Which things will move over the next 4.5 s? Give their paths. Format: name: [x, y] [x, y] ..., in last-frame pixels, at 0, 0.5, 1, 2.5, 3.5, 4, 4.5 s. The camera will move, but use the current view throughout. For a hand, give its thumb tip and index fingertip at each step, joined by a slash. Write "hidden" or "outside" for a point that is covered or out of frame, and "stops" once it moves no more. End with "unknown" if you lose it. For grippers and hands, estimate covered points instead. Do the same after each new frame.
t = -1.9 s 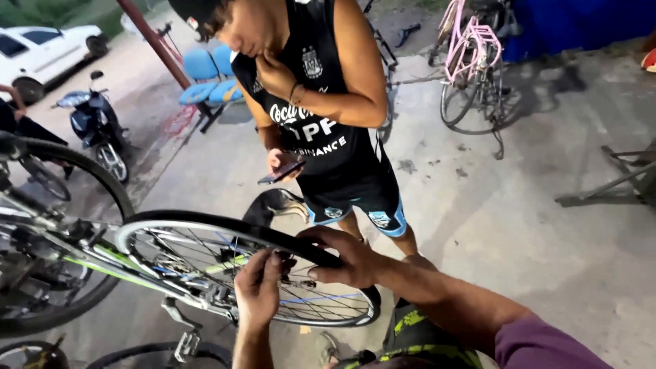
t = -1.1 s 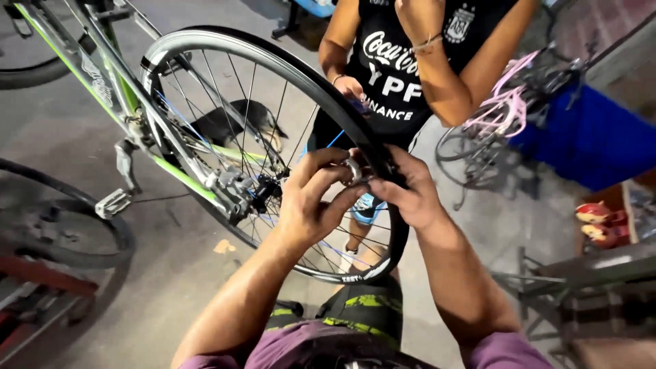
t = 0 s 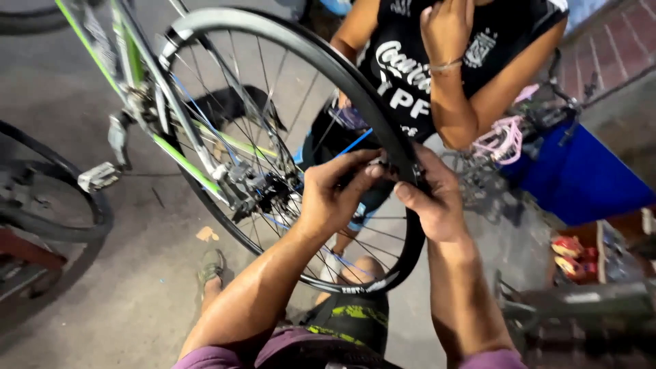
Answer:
round silver spoke wrench: [380, 164] [396, 180] [384, 190] [394, 190] [385, 189] [382, 194] [372, 192]
black bicycle wheel with blue spokes: [285, 172] [303, 182] [328, 194] [319, 182] [295, 170] [284, 177] [273, 175]
left hand: [384, 168]/[381, 151] [394, 190]/[392, 161] [379, 178]/[373, 192] [392, 202]/[392, 176] [376, 184]/[380, 174] [380, 203]/[377, 176] [380, 205]/[369, 177]
right hand: [395, 185]/[397, 143] [396, 197]/[402, 163] [389, 216]/[396, 181] [397, 208]/[405, 197] [395, 210]/[400, 190] [406, 213]/[407, 191] [410, 206]/[407, 170]

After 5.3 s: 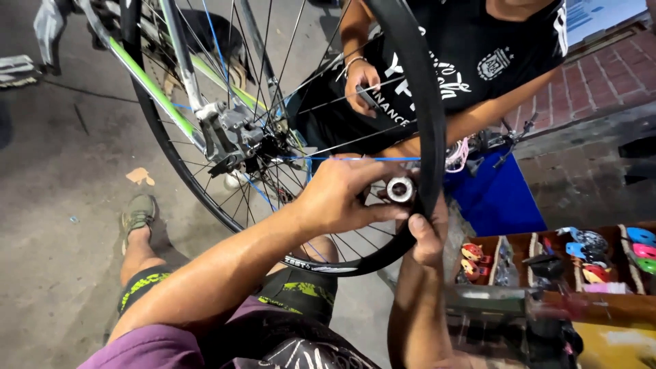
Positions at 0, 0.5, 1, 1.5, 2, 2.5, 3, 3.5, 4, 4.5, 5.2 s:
round silver spoke wrench: [400, 190] [399, 193] [404, 169] [404, 170] [410, 174] [407, 172] [386, 175] [387, 167] [393, 166] [403, 166] [396, 162]
black bicycle wheel with blue spokes: [277, 128] [286, 133] [284, 130] [284, 130] [283, 129] [291, 133] [314, 140] [357, 149] [358, 152] [325, 142] [318, 128]
left hand: [410, 212]/[410, 175] [406, 208]/[401, 180] [414, 188]/[405, 151] [412, 189]/[403, 153] [413, 177]/[410, 160] [420, 189]/[414, 161] [387, 166]/[377, 178] [384, 181]/[388, 157] [389, 181]/[399, 152] [397, 172]/[409, 152] [397, 154]/[387, 172]
right hand: [411, 218]/[422, 171] [452, 188]/[433, 152] [451, 180]/[437, 142] [447, 177]/[430, 149] [440, 175]/[423, 162] [424, 173]/[413, 171] [415, 190]/[410, 169] [427, 181]/[421, 166] [425, 183]/[422, 159] [395, 185]/[415, 159] [405, 173]/[410, 164]

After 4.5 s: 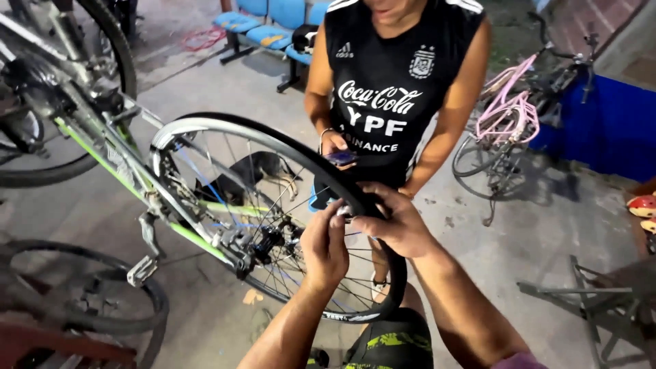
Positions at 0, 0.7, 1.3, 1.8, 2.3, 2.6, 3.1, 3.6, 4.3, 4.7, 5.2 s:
round silver spoke wrench: [341, 210] [342, 208] [324, 211] [334, 210] [351, 213] [335, 216] [336, 217] [327, 222] [330, 224] [329, 227] [308, 217]
black bicycle wheel with blue spokes: [275, 228] [264, 222] [251, 226] [254, 227] [263, 228] [272, 227] [275, 227] [274, 228] [280, 228] [276, 228] [257, 233]
left hand: [337, 218]/[343, 197] [334, 204]/[345, 218] [333, 221]/[321, 202] [334, 216]/[332, 201] [339, 203]/[355, 218] [326, 221]/[322, 210] [341, 227]/[328, 212] [343, 239]/[326, 207] [327, 219]/[329, 209] [338, 236]/[324, 214] [324, 228]/[294, 202]
right hand: [349, 226]/[355, 197] [345, 215]/[349, 205] [355, 208]/[353, 197] [354, 202]/[352, 181] [365, 211]/[363, 193] [388, 209]/[381, 190] [396, 205]/[385, 188] [389, 204]/[376, 186] [388, 203]/[378, 196] [387, 205]/[376, 195] [368, 233]/[354, 210]

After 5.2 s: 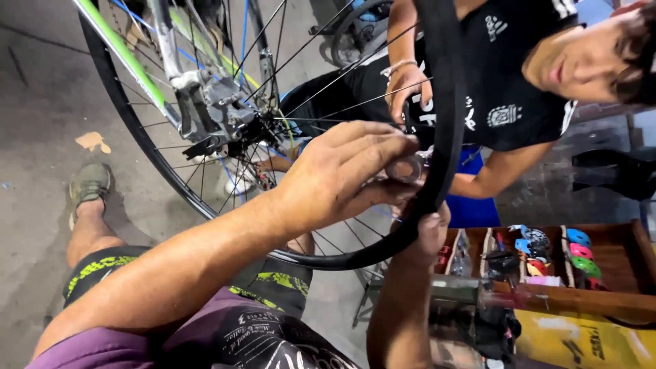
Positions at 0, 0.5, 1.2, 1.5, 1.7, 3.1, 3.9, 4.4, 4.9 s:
round silver spoke wrench: [406, 168] [415, 160] [427, 162] [427, 160] [416, 160] [415, 154] [418, 152] [414, 157] [419, 155]
left hand: [406, 191]/[411, 141] [420, 183]/[418, 139] [429, 183]/[438, 144] [421, 178]/[438, 152] [418, 184]/[430, 131] [413, 151]/[408, 139] [414, 137]/[409, 136] [416, 175]/[410, 142] [418, 140]/[411, 151]
right hand: [432, 220]/[410, 178] [428, 206]/[431, 162] [434, 194]/[443, 145] [431, 196]/[440, 144] [424, 197]/[430, 150] [424, 189]/[437, 128] [431, 189]/[445, 135] [425, 192]/[443, 141] [424, 197]/[443, 139]

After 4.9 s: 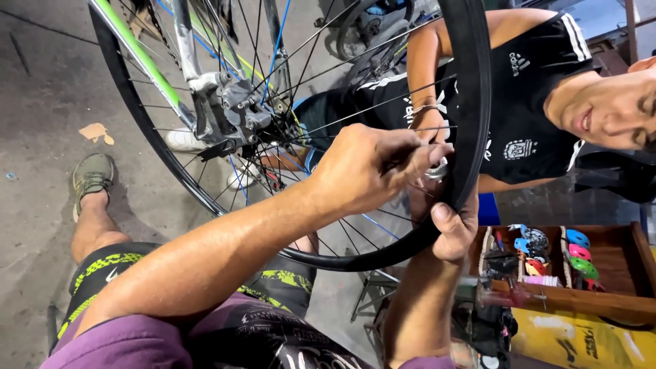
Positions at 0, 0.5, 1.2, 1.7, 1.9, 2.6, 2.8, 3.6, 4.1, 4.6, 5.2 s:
round silver spoke wrench: [436, 166] [433, 170] [430, 173] [433, 170] [433, 166] [386, 166] [387, 166] [434, 168] [439, 175] [445, 176] [430, 181]
black bicycle wheel with blue spokes: [283, 117] [285, 116] [286, 118] [284, 117] [284, 119] [280, 118] [282, 117] [295, 127] [313, 132] [312, 127] [303, 118]
left hand: [436, 152]/[427, 161] [428, 182]/[437, 153] [425, 188]/[428, 155] [434, 168]/[437, 155] [433, 180]/[436, 153] [394, 186]/[382, 175] [394, 185]/[383, 174] [441, 191]/[432, 167] [445, 196]/[443, 167] [455, 191]/[458, 158] [423, 197]/[439, 155]
right hand: [436, 206]/[458, 148] [437, 204]/[457, 156] [438, 206]/[453, 159] [433, 200]/[452, 145] [436, 204]/[452, 146] [431, 209]/[453, 146] [432, 208]/[449, 150] [414, 246]/[433, 184] [450, 221]/[459, 151] [439, 216]/[453, 152] [400, 205]/[409, 179]

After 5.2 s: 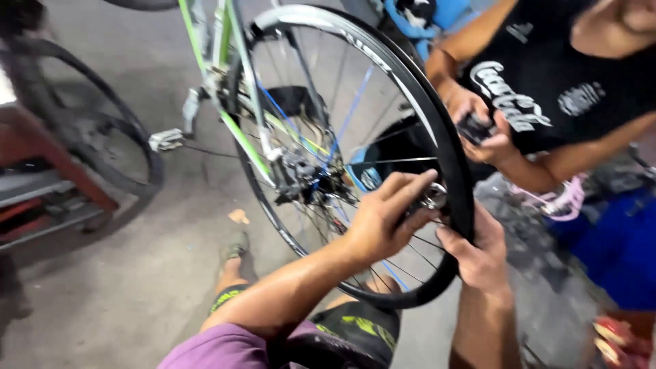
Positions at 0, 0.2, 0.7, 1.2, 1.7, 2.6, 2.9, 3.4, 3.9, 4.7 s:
left hand: [433, 212]/[433, 173] [431, 213]/[441, 182] [430, 187]/[426, 192] [429, 202]/[440, 191] [423, 212]/[429, 179] [433, 219]/[434, 186] [423, 212]/[431, 191] [436, 181]/[425, 215] [434, 214]/[438, 179] [432, 187]/[422, 215]
right hand: [436, 231]/[440, 206] [434, 228]/[444, 196] [428, 233]/[448, 185] [437, 238]/[451, 191] [443, 239]/[454, 196] [436, 234]/[451, 189] [442, 235]/[448, 191] [441, 236]/[450, 204] [438, 234]/[463, 194] [445, 240]/[464, 195]

